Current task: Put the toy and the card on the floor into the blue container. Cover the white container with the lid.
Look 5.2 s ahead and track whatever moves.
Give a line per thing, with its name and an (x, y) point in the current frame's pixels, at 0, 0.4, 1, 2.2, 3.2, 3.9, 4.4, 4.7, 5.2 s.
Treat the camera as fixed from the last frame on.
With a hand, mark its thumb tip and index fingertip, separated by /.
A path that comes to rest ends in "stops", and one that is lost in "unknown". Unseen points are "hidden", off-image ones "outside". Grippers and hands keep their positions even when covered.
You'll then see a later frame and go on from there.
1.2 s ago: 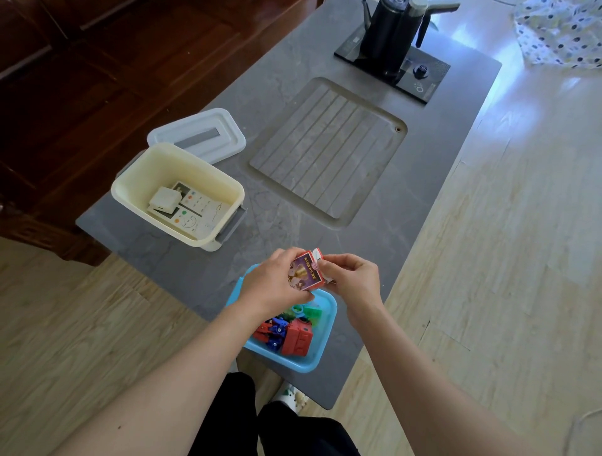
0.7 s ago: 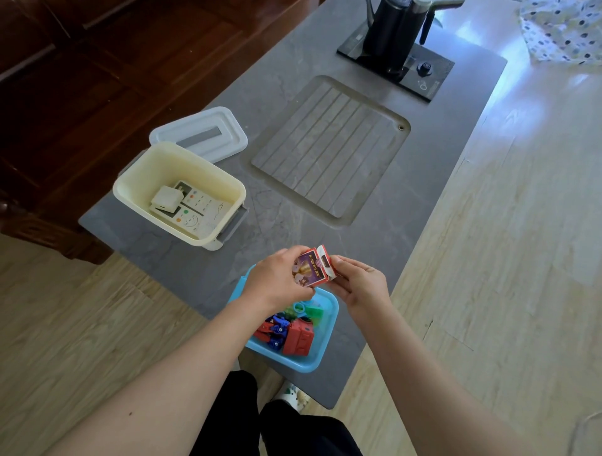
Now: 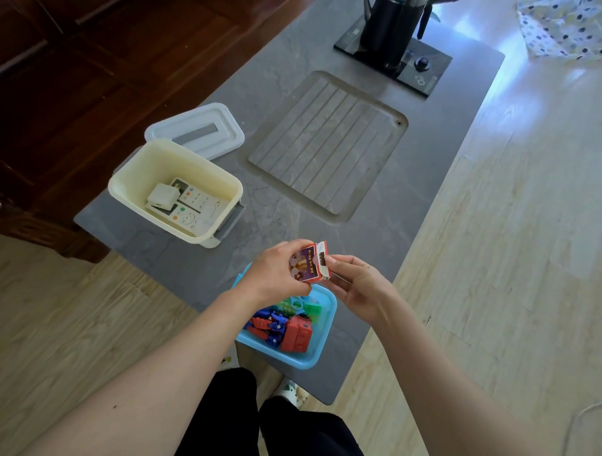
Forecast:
red and purple card box: (308, 263) (305, 269) (307, 268) (309, 254) (303, 285) (294, 291) stops
left hand: (309, 287)/(316, 245) (305, 292)/(316, 250) (308, 293)/(317, 250) (312, 282)/(326, 240) (297, 306)/(304, 266) (249, 281)/(254, 258) (246, 262)/(255, 239) (208, 170)/(218, 155) (150, 133)/(145, 131)
right hand: (322, 262)/(324, 261) (320, 269)/(328, 265) (321, 263)/(326, 260) (321, 267)/(323, 234) (318, 283)/(317, 273) (334, 310)/(341, 292) (321, 285)/(335, 265) (271, 206)/(273, 195) (224, 134)/(235, 126)

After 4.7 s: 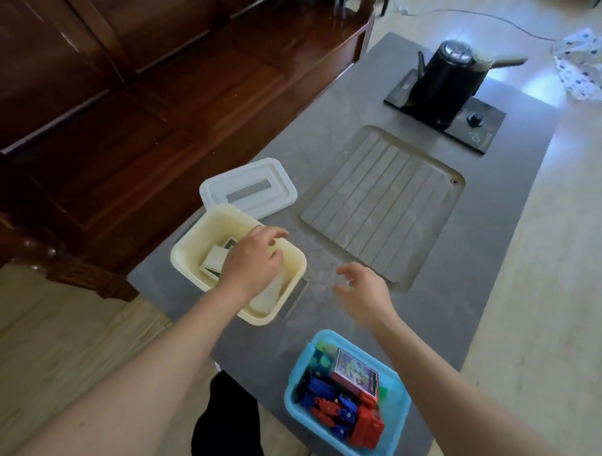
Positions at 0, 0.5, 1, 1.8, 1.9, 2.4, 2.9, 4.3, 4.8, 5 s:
blue plastic container: (347, 397) (347, 397) (347, 397) (347, 397) (347, 397) (347, 397) (347, 397) (347, 397) (319, 379) (278, 353)
white lid with gray handle: (248, 191) (241, 185) (252, 189) (242, 243) (239, 251) (238, 258) (236, 257) (164, 268) stops
cream-white container with gray latches: (238, 264) (238, 264) (238, 264) (238, 264) (238, 264) (234, 265) (232, 264) (160, 274) stops
left hand: (277, 249)/(287, 232) (206, 190)/(200, 186) (228, 187)/(215, 181) (219, 206)/(213, 198) (216, 213)/(208, 204) (212, 224)/(196, 223) (210, 220)/(194, 219) (263, 294)/(270, 267) (294, 335)/(317, 307) (263, 296)/(277, 290)
right hand: (338, 286)/(337, 270) (280, 194)/(289, 184) (281, 185)/(297, 189) (284, 257)/(305, 256) (280, 267)/(303, 266) (278, 281)/(288, 294) (280, 280)/(293, 293) (314, 326)/(332, 309) (359, 417)/(390, 391) (322, 389)/(343, 351)

